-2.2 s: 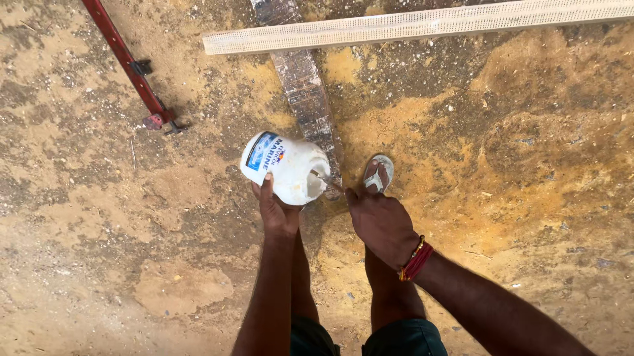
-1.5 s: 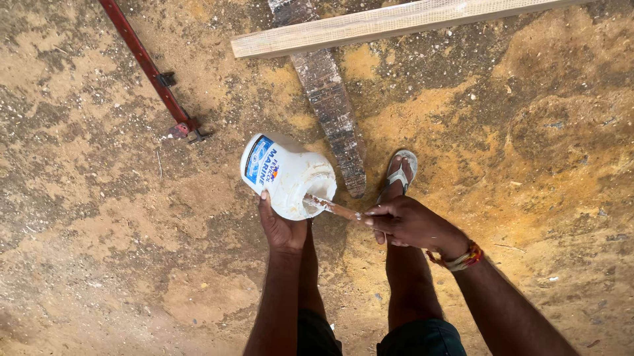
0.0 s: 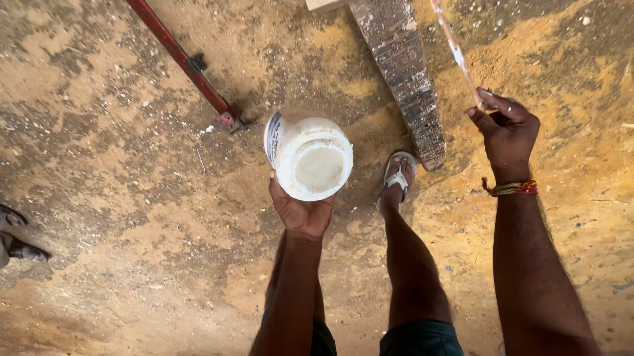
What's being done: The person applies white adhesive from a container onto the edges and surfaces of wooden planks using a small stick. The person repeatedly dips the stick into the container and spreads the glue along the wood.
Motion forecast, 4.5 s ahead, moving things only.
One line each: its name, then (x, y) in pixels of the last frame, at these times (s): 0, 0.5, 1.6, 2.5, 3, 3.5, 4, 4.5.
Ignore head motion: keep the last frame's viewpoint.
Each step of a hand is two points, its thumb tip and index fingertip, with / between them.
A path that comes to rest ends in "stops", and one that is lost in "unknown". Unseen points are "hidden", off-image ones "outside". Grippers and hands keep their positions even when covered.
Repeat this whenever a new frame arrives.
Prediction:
white plastic glue jar: (308, 155) (272, 116) outside outside outside outside outside outside
thin wooden glue stick: (457, 51) (458, 48) (455, 6) outside outside outside (367, 39) outside
left hand: (272, 176)/(296, 149) (237, 136)/(261, 113) outside outside outside outside outside outside
right hand: (473, 109)/(479, 93) (470, 107)/(474, 92) (473, 87)/(473, 71) outside outside (462, 73)/(487, 57) (392, 100)/(392, 83) (445, 47)/(444, 32)

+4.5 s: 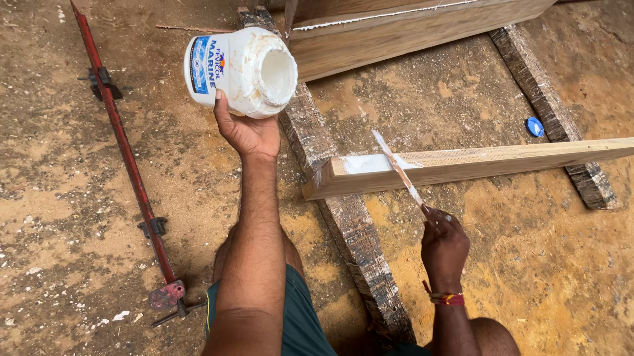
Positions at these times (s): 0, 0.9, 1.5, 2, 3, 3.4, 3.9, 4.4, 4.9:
white plastic glue jar: (241, 72) (159, 83) (126, 90) (183, 87) (153, 92) (149, 96) (143, 98) (129, 96) (112, 95)
thin wooden glue stick: (404, 178) (413, 142) (403, 73) (375, 65) (355, 65) (332, 75) (315, 80) (305, 84) (294, 121)
left hand: (220, 97)/(226, 77) (138, 111)/(146, 89) (106, 121)/(104, 84) (164, 109)/(165, 88) (131, 118)/(140, 96) (128, 123)/(138, 101) (122, 127)/(133, 103) (106, 127)/(116, 102) (93, 131)/(101, 100)
right hand: (429, 219)/(427, 209) (424, 176)/(420, 166) (394, 82)/(390, 80) (367, 88)/(369, 80) (343, 88)/(338, 85) (329, 91)/(323, 89) (311, 95)/(312, 91) (308, 99)/(300, 100) (291, 168)/(292, 149)

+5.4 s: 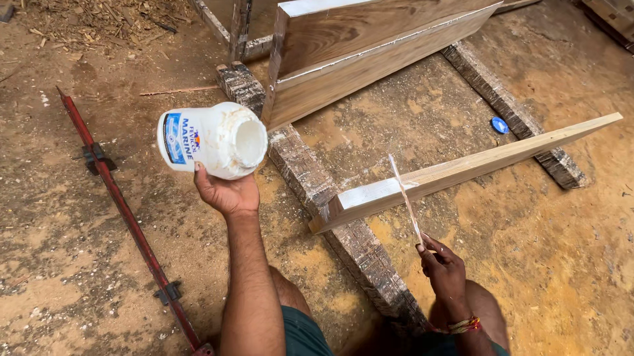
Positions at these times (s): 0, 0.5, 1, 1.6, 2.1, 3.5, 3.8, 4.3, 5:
white plastic glue jar: (212, 139) (265, 128) (255, 131) (265, 129) (269, 131) (291, 129) (295, 129) (294, 129) (290, 129)
thin wooden glue stick: (407, 203) (381, 223) (379, 224) (371, 240) (408, 202) (418, 225) (436, 214) (426, 212) (376, 226)
left hand: (199, 167)/(201, 140) (253, 154)/(252, 130) (247, 165)/(241, 138) (255, 160)/(248, 134) (258, 160)/(255, 135) (283, 154)/(276, 131) (288, 153)/(281, 129) (287, 156)/(281, 130) (281, 155)/(275, 127)
right hand: (420, 250)/(421, 234) (412, 248)/(407, 238) (405, 258)/(402, 249) (401, 277)/(398, 265) (430, 231)/(430, 223) (441, 264)/(442, 252) (450, 254)/(453, 241) (449, 247)/(452, 237) (405, 264)/(402, 250)

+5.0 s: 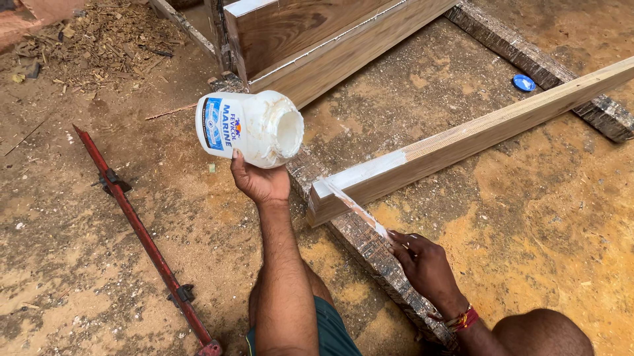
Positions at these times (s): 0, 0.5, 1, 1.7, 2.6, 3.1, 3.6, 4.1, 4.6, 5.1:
white plastic glue jar: (250, 129) (278, 124) (316, 117) (354, 117) (357, 119) (340, 117) (323, 120) (331, 119) (328, 120) (333, 119)
thin wooden glue stick: (362, 214) (448, 174) (396, 145) (420, 173) (467, 176) (484, 172) (496, 169) (507, 179) (484, 176) (429, 179)
left hand: (239, 156)/(240, 129) (254, 146)/(266, 126) (307, 144)/(300, 112) (342, 149)/(323, 117) (345, 139)/(337, 120) (323, 140)/(324, 116) (304, 143)/(306, 121) (314, 143)/(315, 121) (330, 142)/(285, 127) (336, 142)/(286, 127)
right hand: (395, 249)/(393, 236) (473, 218)/(476, 203) (402, 155)/(406, 151) (447, 189)/(441, 198) (486, 204)/(484, 208) (500, 194)/(504, 191) (505, 195)/(512, 189) (522, 197)/(523, 194) (489, 207)/(501, 194) (455, 211)/(454, 198)

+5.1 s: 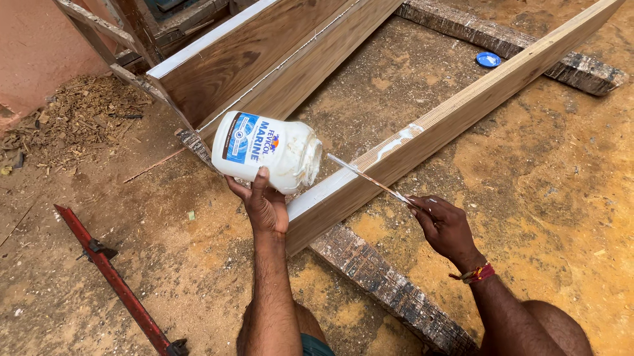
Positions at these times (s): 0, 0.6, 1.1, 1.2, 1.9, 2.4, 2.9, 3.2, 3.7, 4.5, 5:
white plastic glue jar: (266, 151) (268, 151) (266, 152) (264, 153) (251, 155) (239, 155) (235, 158) (233, 159) (248, 158) (206, 150) (226, 126)
thin wooden glue stick: (381, 186) (371, 193) (393, 179) (391, 175) (360, 197) (426, 166) (431, 167) (427, 173) (443, 148) (481, 141) (489, 126)
left hand: (267, 176)/(226, 168) (262, 176)/(236, 164) (270, 180)/(222, 168) (268, 181)/(218, 169) (259, 184)/(210, 166) (230, 184)/(223, 161) (225, 185)/(216, 166) (226, 185)/(210, 167) (238, 192)/(232, 162) (190, 180)/(162, 150) (209, 150)/(199, 121)
right hand: (413, 213)/(409, 200) (404, 219)/(400, 206) (418, 192)/(412, 182) (412, 183)/(403, 169) (409, 206)/(403, 215) (449, 194)/(445, 189) (460, 189)/(459, 184) (447, 192)/(446, 188) (461, 181)/(457, 170) (503, 157)/(494, 147) (516, 153)/(509, 141)

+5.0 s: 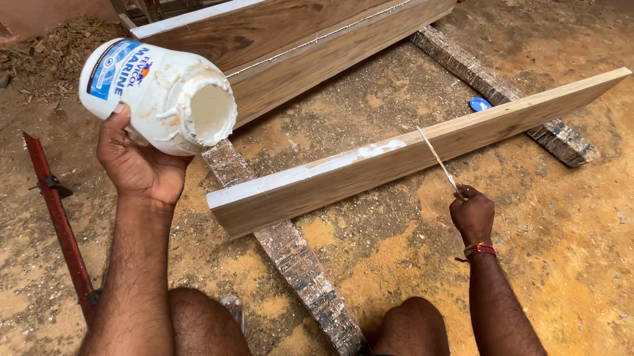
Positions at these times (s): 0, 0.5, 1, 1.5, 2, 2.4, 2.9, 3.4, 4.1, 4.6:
white plastic glue jar: (157, 97) (191, 108) (199, 105) (205, 103) (195, 103) (199, 104) (217, 101) (224, 102) (216, 102) (231, 105)
thin wooden glue stick: (443, 166) (392, 175) (425, 167) (418, 161) (381, 183) (404, 158) (333, 187) (368, 172) (378, 187) (340, 198)
left hand: (123, 113)/(140, 86) (166, 114)/(172, 110) (174, 112)/(177, 105) (182, 106)/(185, 98) (170, 109)/(170, 104) (173, 110)/(175, 100) (190, 105)/(187, 105) (197, 106)/(190, 106) (191, 108)/(191, 97) (206, 109)/(212, 103)
right hand: (459, 198)/(456, 185) (410, 199)/(411, 196) (436, 193)/(439, 189) (436, 190)/(438, 184) (404, 202)/(403, 195) (421, 179)/(423, 174) (358, 216)/(359, 209) (384, 198)/(385, 191) (389, 228)/(395, 217) (362, 235)/(362, 227)

